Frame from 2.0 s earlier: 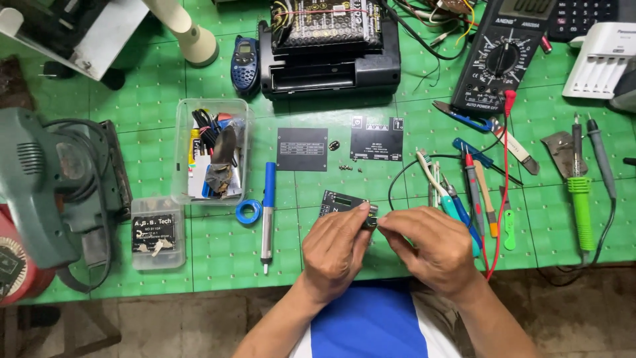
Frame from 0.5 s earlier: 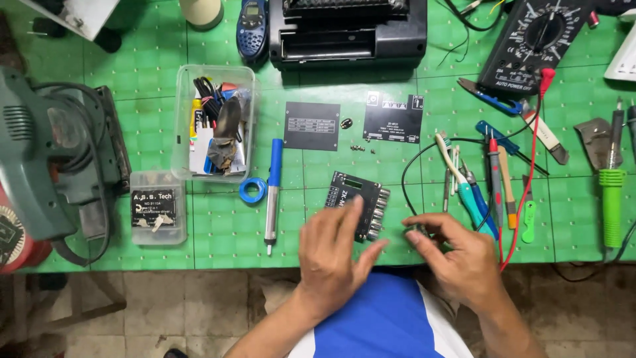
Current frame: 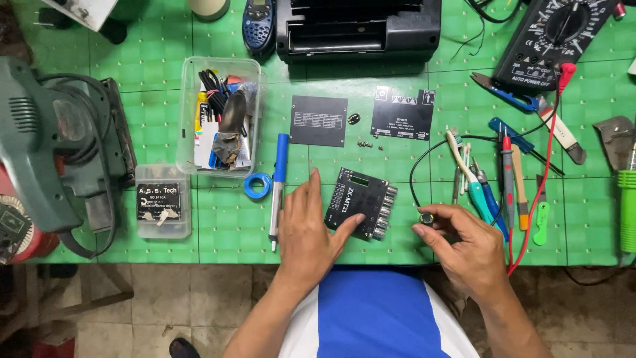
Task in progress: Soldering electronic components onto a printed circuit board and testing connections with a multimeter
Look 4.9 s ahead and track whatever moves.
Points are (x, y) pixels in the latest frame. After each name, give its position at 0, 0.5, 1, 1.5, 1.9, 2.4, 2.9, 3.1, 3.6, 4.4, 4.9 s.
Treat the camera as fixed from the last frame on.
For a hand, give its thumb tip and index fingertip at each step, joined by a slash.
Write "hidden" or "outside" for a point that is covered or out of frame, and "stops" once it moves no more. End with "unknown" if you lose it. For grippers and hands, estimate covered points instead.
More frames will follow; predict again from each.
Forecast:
black amplifier circuit board with knobs: (361, 204) (362, 202) (365, 203) (371, 204) (373, 195) (372, 232) (398, 256) (399, 254) (400, 256) (373, 223) (354, 218)
small green capacitor: (427, 219) (419, 208) (419, 207) (426, 207) (451, 190) (433, 201) (419, 202) stops
left hand: (362, 215)/(314, 170) (366, 201)/(327, 167) (374, 213)/(335, 180) (355, 199)/(342, 183) (351, 185)/(343, 171) (356, 219)/(354, 188) (389, 247)/(402, 198) (391, 248)/(402, 200) (395, 247)/(407, 199) (352, 204)/(357, 176) (336, 195)/(343, 170)
right hand: (417, 229)/(423, 211) (416, 220)/(419, 199) (415, 210)/(414, 194) (422, 213)/(422, 193) (460, 195)/(450, 175) (442, 209)/(441, 187) (418, 213)/(426, 198) (418, 212)/(424, 189) (418, 211)/(423, 188) (432, 202)/(421, 183) (415, 218)/(423, 185)

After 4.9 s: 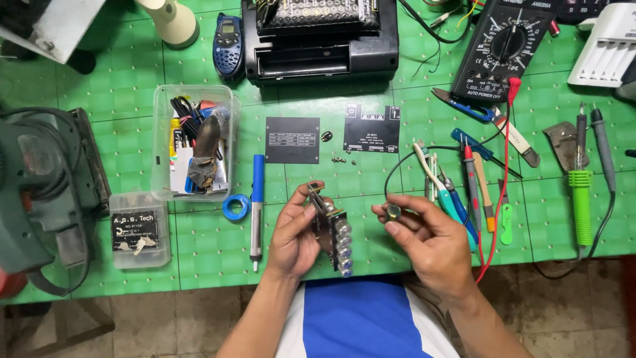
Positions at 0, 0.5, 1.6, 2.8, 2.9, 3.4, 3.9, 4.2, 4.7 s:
black amplifier circuit board with knobs: (331, 231) (318, 238) (306, 233) (304, 240) (305, 241) (304, 242) (304, 241) (303, 240) (301, 245)
small green capacitor: (393, 212) (398, 196) (345, 225) (345, 167) (345, 167) (345, 167) (345, 213) (346, 179) (346, 179)
left hand: (313, 209)/(318, 184) (301, 220)/(309, 194) (281, 222)/(276, 198) (280, 230)/(278, 205) (280, 230)/(278, 205) (280, 231)/(278, 206) (279, 232)/(278, 207) (278, 232)/(277, 207) (275, 235)/(276, 209)
right hand: (389, 227)/(394, 195) (449, 166)/(383, 164) (348, 232)/(344, 220) (371, 228)/(380, 188) (370, 227)/(379, 188) (360, 200)/(366, 173) (350, 218)/(349, 207) (357, 234)/(354, 212) (360, 233)/(360, 198)

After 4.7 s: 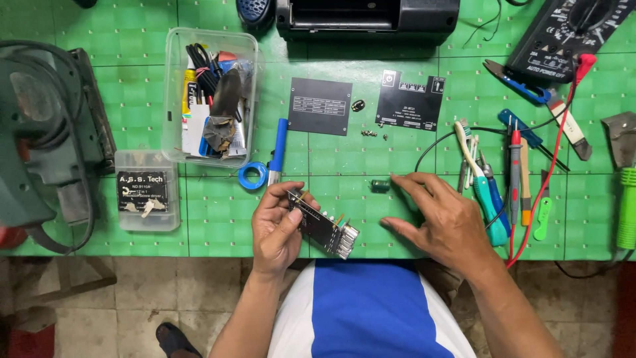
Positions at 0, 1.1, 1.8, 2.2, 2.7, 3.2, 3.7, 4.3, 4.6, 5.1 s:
black amplifier circuit board with knobs: (323, 225) (323, 229) (323, 230) (320, 231) (312, 231) (323, 223) (365, 199) (336, 199) (339, 209) (340, 209)
small green capacitor: (380, 186) (380, 186) (380, 186) (380, 186) (380, 186) (380, 186) (380, 186) (380, 186) (374, 159) (367, 160)
left hand: (297, 212)/(297, 184) (295, 216)/(299, 187) (295, 218)/(299, 187) (294, 219)/(298, 188) (287, 218)/(293, 189) (299, 208)/(301, 183) (347, 185)/(339, 161) (278, 186)/(334, 151) (276, 185)/(352, 164) (289, 183)/(354, 165)
right hand: (387, 216)/(392, 179) (391, 206)/(399, 179) (367, 207)/(366, 182) (357, 200)/(339, 181) (353, 236)/(346, 206) (382, 237)/(381, 226) (399, 208)/(395, 190) (353, 237)/(355, 221) (386, 172)/(390, 151) (381, 164)/(383, 149)

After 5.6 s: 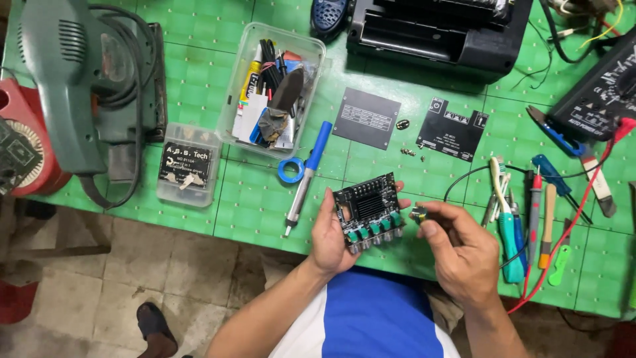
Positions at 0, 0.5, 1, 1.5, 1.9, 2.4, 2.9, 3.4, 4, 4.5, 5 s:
small green capacitor: (418, 214) (385, 232) (421, 233) (450, 235) (473, 246) (475, 250) (477, 251) (480, 248) (486, 248) (472, 218) (471, 209)
left hand: (330, 187)/(390, 181) (332, 184)/(402, 180) (365, 202)/(362, 190) (372, 205)/(333, 175) (375, 204)/(340, 165) (383, 212)/(338, 167) (383, 208)/(340, 169) (387, 214)/(348, 174) (486, 256)/(485, 235) (469, 233)/(467, 207) (465, 220)/(463, 203)
right hand: (426, 223)/(426, 204) (388, 238)/(392, 219) (422, 242)/(426, 227) (448, 243)/(455, 227) (468, 254)/(475, 240) (470, 255)/(478, 244) (469, 255)/(478, 246) (471, 253)/(481, 243) (486, 258)/(496, 246) outside outside

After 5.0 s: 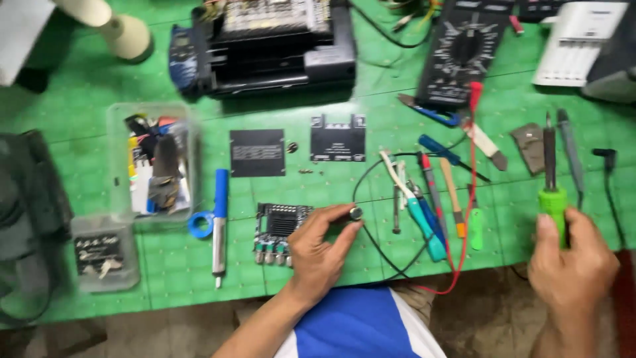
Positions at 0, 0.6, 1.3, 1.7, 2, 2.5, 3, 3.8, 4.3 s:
small green capacitor: (355, 213) (341, 213) stops
green-handled soldering iron: (553, 201) (432, 252) (428, 254) (427, 254) (426, 252) (426, 254) (426, 252) (421, 253) (432, 255)
left hand: (358, 223)/(351, 208) (345, 221)/(335, 208) (344, 222)/(334, 210) (343, 223)/(335, 211) (344, 223)/(335, 211) (344, 223)/(334, 212) (344, 225)/(336, 211) (347, 226)/(344, 215) (342, 224)/(336, 211)
right hand: (545, 220)/(562, 210) (439, 268)/(446, 252) (438, 268)/(440, 250) (437, 267)/(437, 250) (435, 263)/(437, 250) (435, 264)/(436, 251) (434, 264)/(438, 250) (425, 265)/(432, 254) (437, 267)/(444, 257)

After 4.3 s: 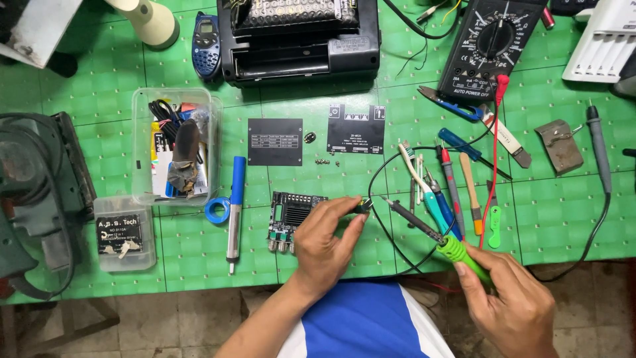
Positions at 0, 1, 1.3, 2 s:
green-handled soldering iron: (453, 250) (450, 253) (451, 250) (470, 238)
right hand: (459, 262)/(467, 252) (456, 269)/(463, 253) (458, 265)/(464, 251) (479, 251)/(490, 242)

